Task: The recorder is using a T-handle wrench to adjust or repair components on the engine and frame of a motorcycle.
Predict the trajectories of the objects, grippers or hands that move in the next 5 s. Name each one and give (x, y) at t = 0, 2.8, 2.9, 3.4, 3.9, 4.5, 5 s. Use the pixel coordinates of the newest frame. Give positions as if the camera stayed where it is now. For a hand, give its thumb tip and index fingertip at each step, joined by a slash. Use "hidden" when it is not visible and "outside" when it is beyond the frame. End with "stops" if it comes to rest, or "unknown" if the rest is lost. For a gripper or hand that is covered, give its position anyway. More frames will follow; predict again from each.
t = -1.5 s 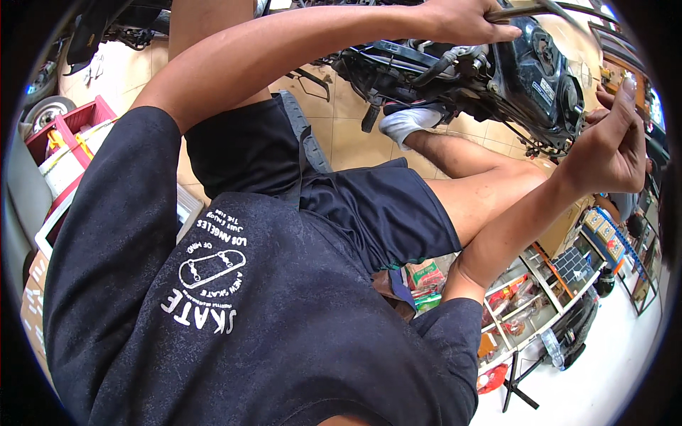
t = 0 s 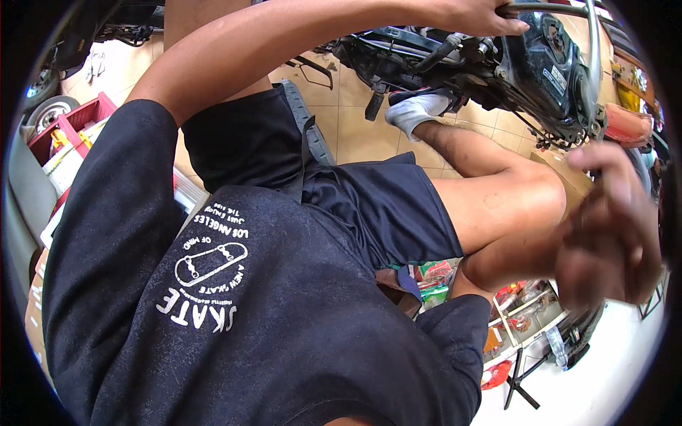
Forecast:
metal T-handle wrench: (570, 10) (562, 11) outside (563, 30) (567, 9) (574, 15) (580, 12)
left hand: (526, 25)/(496, 25) (537, 26)/(512, 27) (540, 12)/(502, 12) (535, 37)/(504, 34) (515, 13)/(481, 18) (526, 21)/(496, 23) (523, 17)/(491, 17)

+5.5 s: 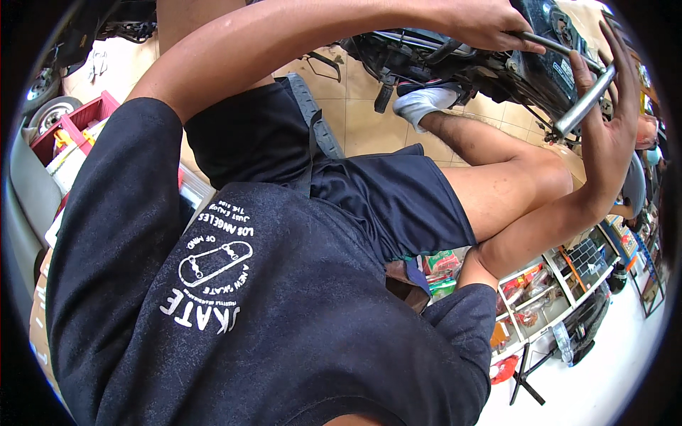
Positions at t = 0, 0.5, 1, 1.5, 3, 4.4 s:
metal T-handle wrench: (581, 59) (577, 25) (573, 40) (582, 15) (586, 36) (582, 16)
left hand: (535, 50)/(508, 38) (536, 27)/(503, 18) (522, 30)/(499, 23) (534, 18)/(505, 16) (538, 35)/(501, 26) (536, 21)/(501, 20)

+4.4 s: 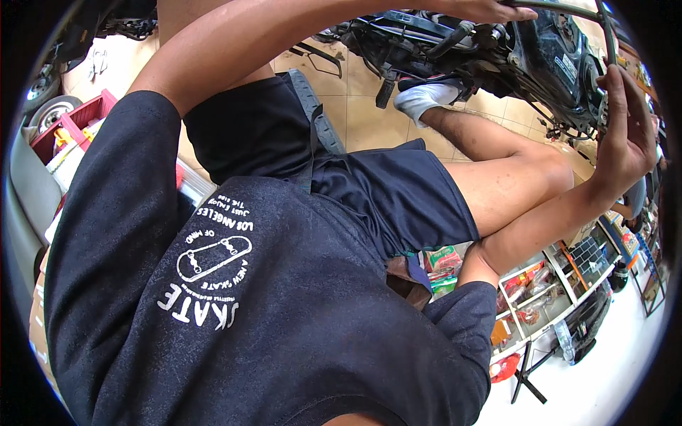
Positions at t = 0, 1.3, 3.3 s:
left hand: (539, 17)/(504, 16) (524, 19)/(492, 13) outside

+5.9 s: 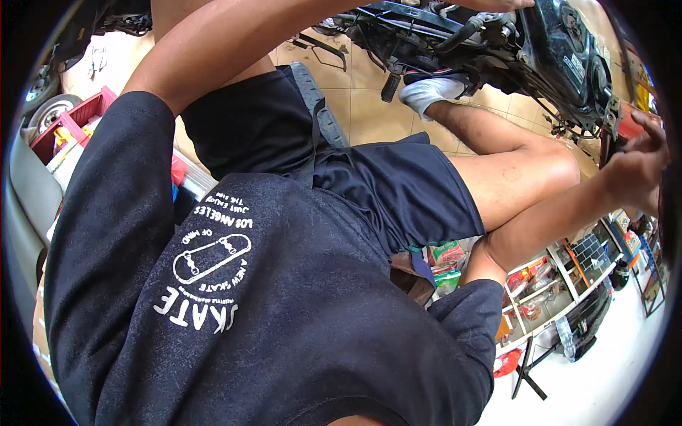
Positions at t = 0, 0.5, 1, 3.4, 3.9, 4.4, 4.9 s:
metal T-handle wrench: hidden hidden (575, 11) (575, 38) hidden (596, 25) hidden
left hand: (532, 3)/outside (534, 9)/(502, 1) (537, 17)/(504, 7) (518, 28)/(495, 14) (515, 1)/outside (511, 15)/outside outside

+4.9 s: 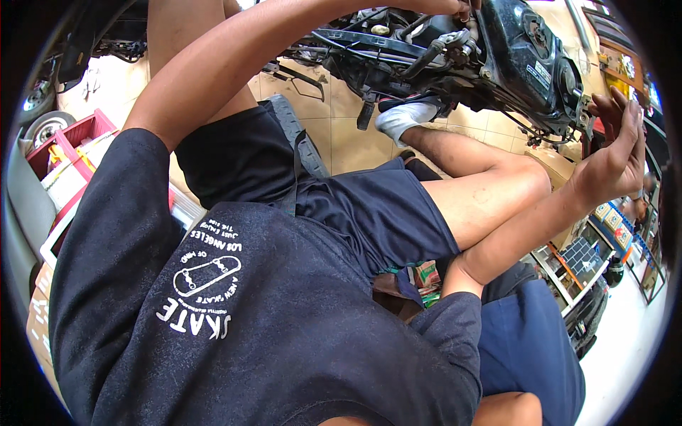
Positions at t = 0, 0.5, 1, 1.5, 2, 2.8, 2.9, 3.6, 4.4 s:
metal T-handle wrench: (573, 16) (528, 8) (483, 8) (444, 11) (428, 7) (521, 22) (524, 22) (521, 26) (531, 36)
left hand: (471, 10)/(468, 2) (480, 17)/(465, 8) (454, 38)/(438, 24) (422, 37)/(411, 31) (394, 37)/(394, 27) (458, 41)/(461, 32) (462, 42)/(467, 34) (455, 36)/(447, 29) (464, 42)/(465, 34)
right hand: (630, 112)/(619, 90) (604, 89)/(595, 76) (505, 45)/(508, 27) (448, 28)/(451, 25) (442, 30)/(450, 28) (487, 12)/(485, 10) (492, 12)/(488, 10) (483, 21)/(475, 12) (496, 29)/(489, 20)

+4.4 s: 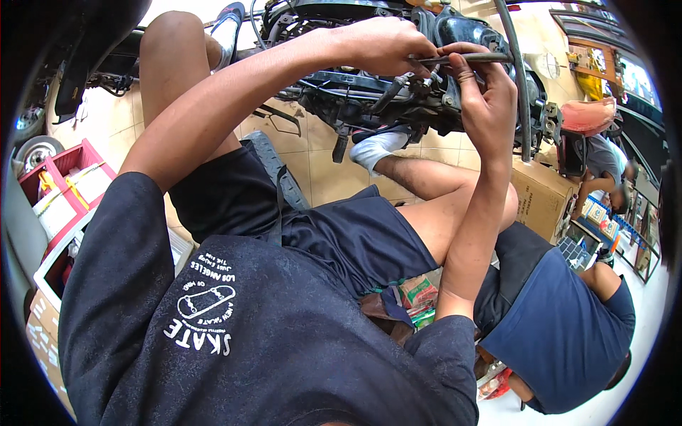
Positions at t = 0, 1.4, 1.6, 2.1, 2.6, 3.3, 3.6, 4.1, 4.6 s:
metal T-handle wrench: (488, 58) (485, 54) (491, 52) (492, 73) (469, 54) (491, 66) (494, 71) (492, 55) (469, 51)
right hand: (453, 57)/(447, 49) (451, 55)/(446, 46) (454, 50)/(451, 49) (430, 46)/(436, 60) (458, 61)/(450, 39) (431, 51)/(445, 56) (435, 56)/(436, 56) (442, 61)/(438, 47) (459, 56)/(454, 41)

